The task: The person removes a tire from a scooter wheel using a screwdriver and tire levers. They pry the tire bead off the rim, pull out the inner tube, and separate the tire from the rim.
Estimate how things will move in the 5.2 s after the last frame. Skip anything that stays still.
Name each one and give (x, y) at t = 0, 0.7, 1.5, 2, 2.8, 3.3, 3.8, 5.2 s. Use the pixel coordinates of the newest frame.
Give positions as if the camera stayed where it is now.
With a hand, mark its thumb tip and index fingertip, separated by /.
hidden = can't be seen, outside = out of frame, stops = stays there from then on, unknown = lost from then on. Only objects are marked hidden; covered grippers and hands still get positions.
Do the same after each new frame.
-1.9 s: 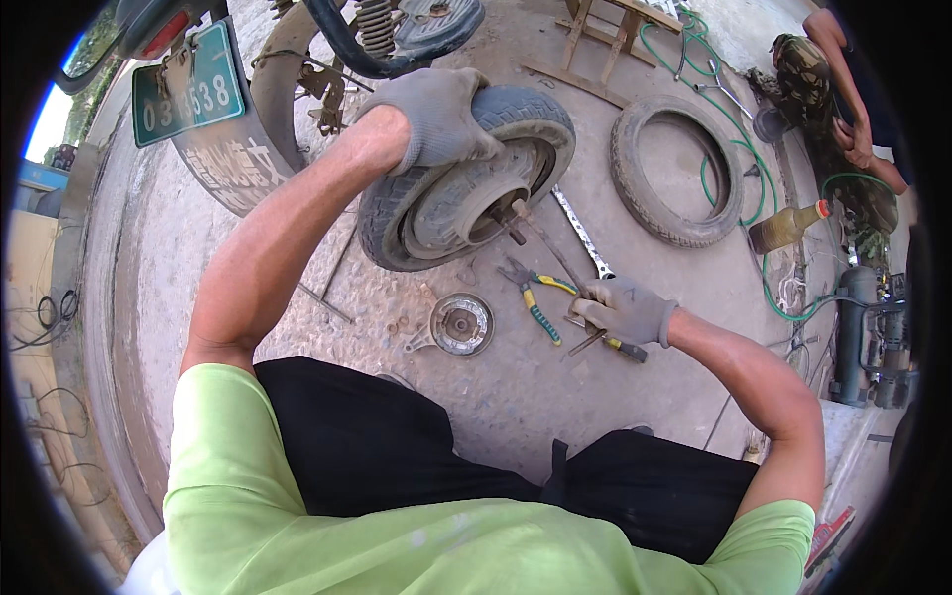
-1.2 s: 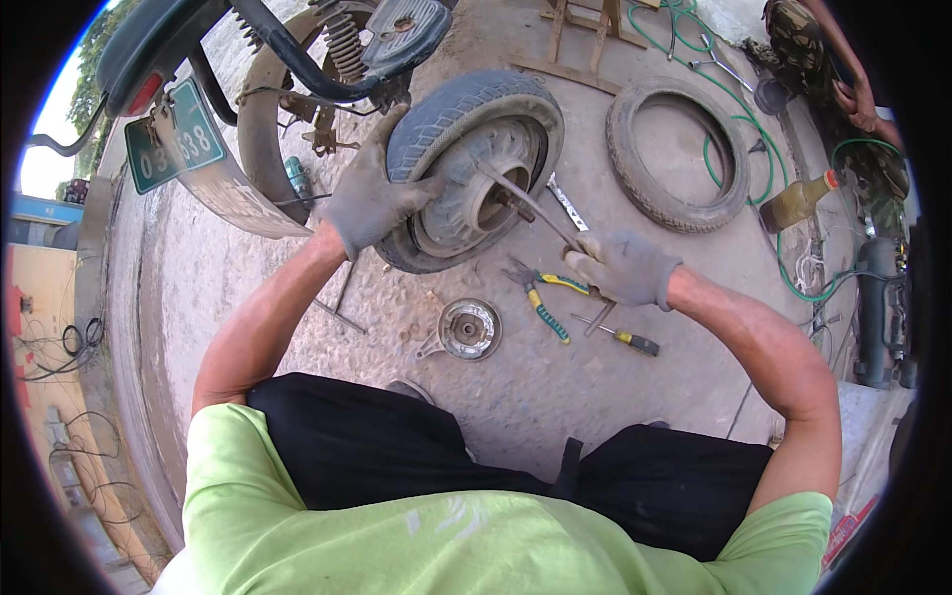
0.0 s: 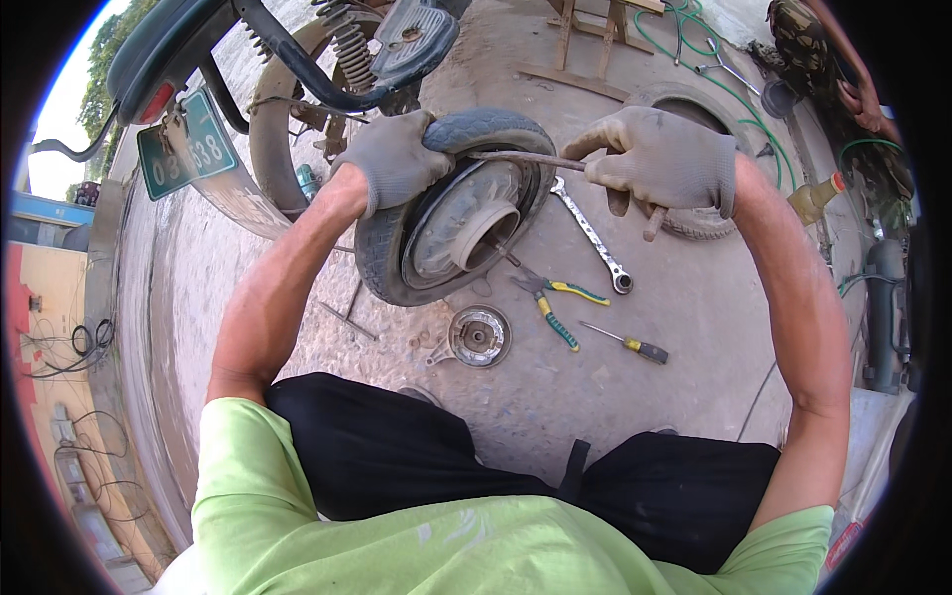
worn scooter tire with gray-blue tread: (446, 181) (440, 181) (440, 184) (446, 177) (464, 157) stops
metal wheel rim with hub motor: (469, 223) (462, 219) (457, 217) (466, 213) (489, 193) (494, 191) (493, 185) (496, 182)
rusty T-handle pry tool: (562, 162) (504, 230) (478, 233) (502, 249) (561, 181) (556, 132) (495, 224) (530, 203)
left hand: (445, 162)/(428, 140) (462, 163)/(432, 114) (422, 216)/(388, 152) (414, 214)/(377, 180) (451, 150)/(424, 127) (464, 150)/(433, 125) (487, 149)/(444, 97) (442, 215)/(408, 182)
right hand: (593, 171)/(573, 157) (508, 275)/(530, 263) (467, 269)/(482, 270) (494, 293)/(513, 307) (612, 210)/(589, 181) (586, 139)/(569, 127) (479, 273)/(496, 272) (529, 259)/(545, 266)

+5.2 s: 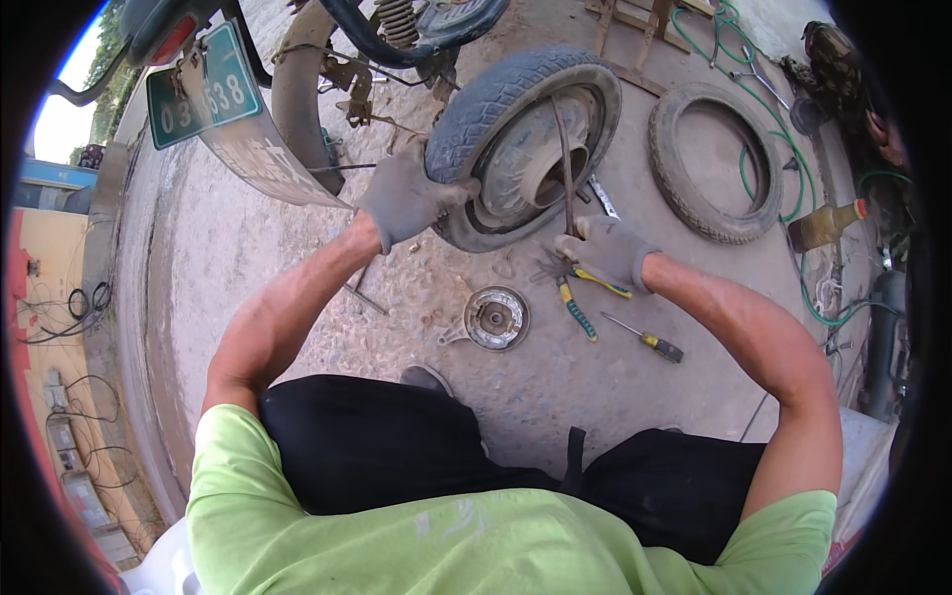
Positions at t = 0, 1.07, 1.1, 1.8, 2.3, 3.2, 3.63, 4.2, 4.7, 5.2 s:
worn scooter tire with gray-blue tread: (507, 131) (512, 135) (512, 136) (511, 143) (579, 162) (597, 161) stops
metal wheel rim with hub motor: (533, 161) (544, 166) (543, 167) (549, 150) stops
rusty T-handle pry tool: (568, 186) (606, 292) (600, 311) stops
left hand: (475, 189)/(438, 152) (499, 125)/(470, 110) (496, 125)/(468, 110) (529, 96)/(490, 91) (561, 117)/(540, 114) (552, 118)/(539, 111) (551, 114)/(539, 111) (551, 117)/(537, 109) (546, 122)/(531, 110) (544, 117)/(538, 100)
right hand: (558, 244)/(571, 253) (603, 299)/(610, 281) (577, 282)/(583, 261) (463, 198)/(493, 168) (561, 209)/(565, 168) (599, 223)/(571, 176) (628, 196)/(578, 185) (611, 182)/(581, 166) (609, 203)/(579, 187) (605, 197)/(582, 179)

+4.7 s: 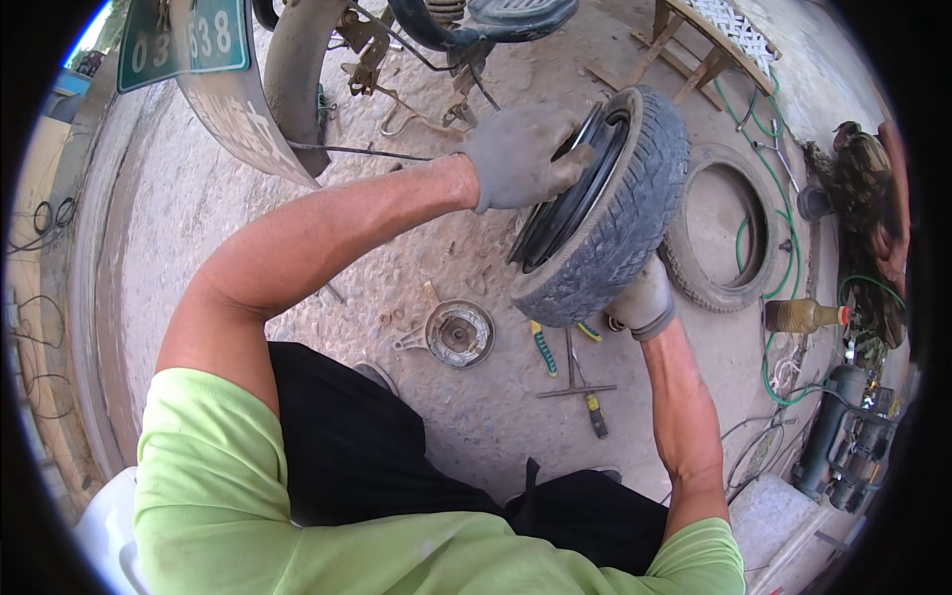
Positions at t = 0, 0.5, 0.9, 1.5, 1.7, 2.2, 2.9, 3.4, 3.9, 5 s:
worn scooter tire with gray-blue tread: (619, 211) (617, 211) (611, 202) (614, 195) (634, 186) (627, 186) (638, 186) (617, 189) (603, 190) (513, 166)
metal wheel rim with hub motor: (570, 189) (568, 189) (557, 184) (561, 182) (585, 179) (580, 177) (587, 182) (568, 185) (551, 177) (549, 178)
left hand: (584, 156)/(567, 134) (584, 150)/(579, 126) (575, 146)/(565, 127) (571, 134)/(555, 121) (591, 124)/(560, 124) (596, 127)/(563, 130) (592, 129)/(562, 122) (584, 130)/(552, 115) (572, 126)/(539, 108) (500, 131)/(487, 107)
right hand: (615, 254)/(588, 227) (615, 248)/(596, 221) (614, 236)/(590, 206) (607, 242)/(601, 208) (628, 243)/(627, 210) (655, 198)/(624, 173) (642, 203)/(644, 198) (643, 196)/(633, 202) (642, 167)/(634, 162) (587, 144)/(599, 126)

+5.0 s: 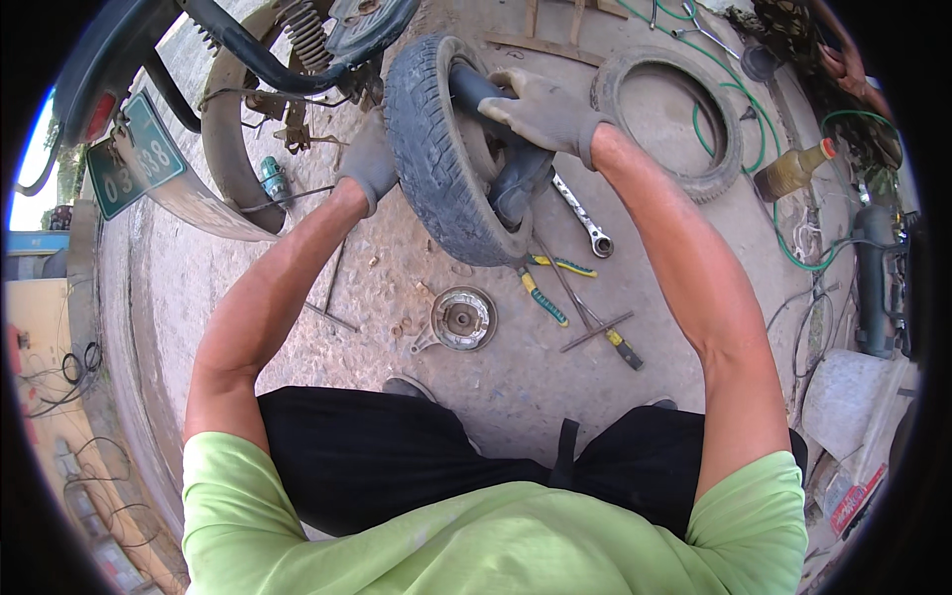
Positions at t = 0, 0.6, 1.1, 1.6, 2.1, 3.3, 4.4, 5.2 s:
worn scooter tire with gray-blue tread: (443, 153) (436, 160) (416, 164) (423, 163) (481, 153) (455, 191) (465, 152) (480, 150)
metal wheel rim with hub motor: (479, 149) (474, 155) (453, 164) (468, 160) (457, 168) (499, 187) (460, 161) (459, 144)
dark rubber inner tube: (518, 146) (549, 146) (518, 146) (545, 143) (576, 154) (564, 211) (577, 141) (573, 159)
left hand: (416, 130)/(400, 116) (401, 157)/(386, 134) (396, 168)/(391, 140) (403, 164)/(391, 130) (427, 126)/(404, 129) (444, 121)/(432, 124) (429, 122)/(414, 127) (441, 110)/(421, 87)
right hand: (480, 103)/(495, 84) (664, 163)/(675, 172) (552, 149)/(561, 130) (492, 253)/(470, 222) (565, 224)/(565, 206) (474, 122)/(492, 122) (597, 139)/(603, 123) (517, 112)/(525, 81)

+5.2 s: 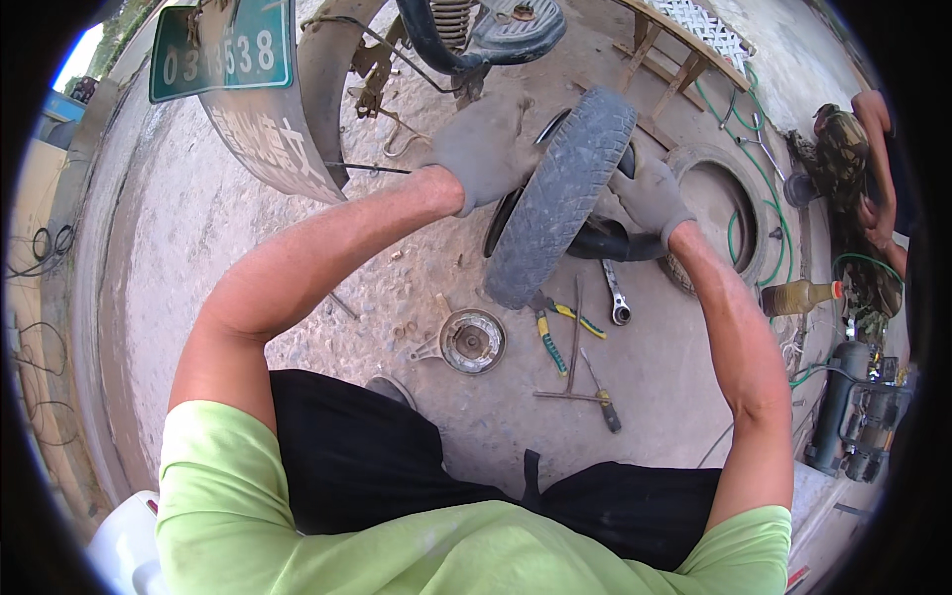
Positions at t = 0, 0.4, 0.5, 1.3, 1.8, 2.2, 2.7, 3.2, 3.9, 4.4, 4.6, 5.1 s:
worn scooter tire with gray-blue tread: (561, 196) (519, 189) (516, 188) (500, 179) (498, 178) (486, 175) (493, 184) (496, 188) (501, 187) (504, 181) (506, 186) (554, 220)
metal wheel rim with hub motor: (543, 181) (547, 210) (546, 209) (531, 201) (531, 196) (520, 189) (528, 194) (531, 196) (537, 200) (542, 200) (542, 192) (497, 199)
dark rubber inner tube: (617, 226) (616, 228) (617, 233) (592, 220) (591, 227) (615, 323) (704, 305) (655, 309) (657, 316) (683, 347) (687, 355) (687, 355)
left hand: (542, 144)/(526, 111) (531, 142)/(526, 126) (530, 144)/(526, 135) (514, 136)/(514, 124) (508, 126)/(503, 119) (495, 116)/(495, 112) (504, 128)/(503, 118) (513, 132)/(513, 119) (519, 135)/(521, 119) (515, 135)/(515, 124) (525, 143)/(518, 127) (544, 129)/(516, 122)
right hand: (597, 171)/(610, 143) (570, 165)/(595, 156) (567, 167)/(589, 156) (607, 237)/(618, 222) (583, 208)/(597, 216) (638, 382)/(638, 384) (817, 340)/(794, 349) (763, 296)/(759, 302) (567, 252)/(577, 243) (617, 278)/(634, 247) (526, 221)/(532, 218) (542, 241)/(535, 231)

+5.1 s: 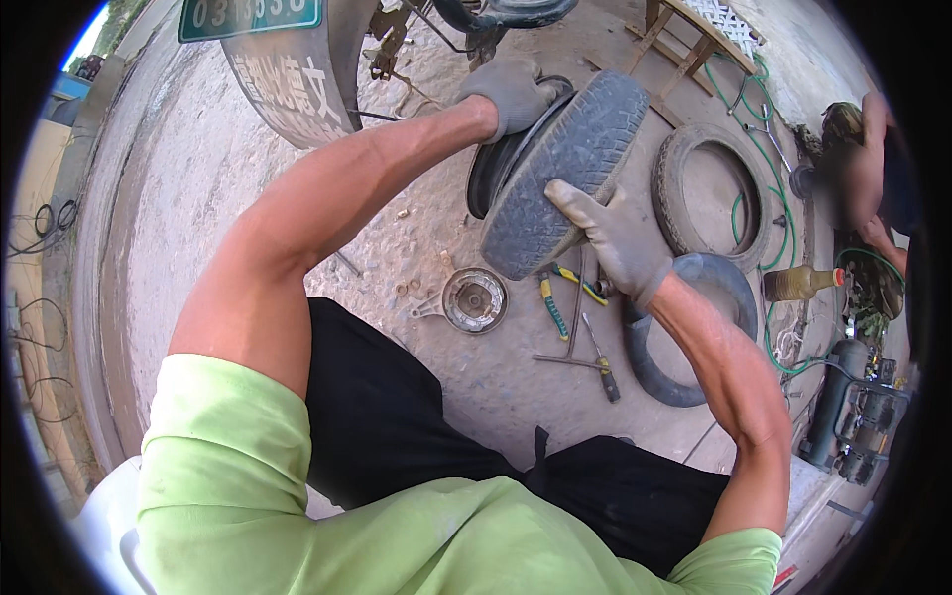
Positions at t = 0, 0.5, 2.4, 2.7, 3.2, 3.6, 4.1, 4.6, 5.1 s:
worn scooter tire with gray-blue tread: (565, 176) (565, 167) (570, 178) (578, 184) (549, 175) (597, 212) (619, 237) (644, 255) (685, 255)
metal wheel rim with hub motor: (510, 156) (518, 154) (527, 170) (522, 168) (499, 164) (534, 169) (534, 163) (504, 176) (507, 188)
left hand: (559, 92)/(532, 85) (566, 91)/(540, 90) (568, 152)/(567, 100) (565, 152)/(560, 99) (544, 145)/(544, 96) (512, 144)/(531, 98) (498, 129)/(500, 91) (479, 145)/(499, 112) (473, 166)/(496, 139)
right hand: (554, 187)/(547, 182) (565, 181)/(551, 175) (610, 104)/(569, 117) (625, 119)/(580, 131) (578, 113)/(537, 128) (637, 190)/(600, 184) (695, 240)/(653, 232) (739, 254)/(700, 251) (753, 214)/(718, 199)

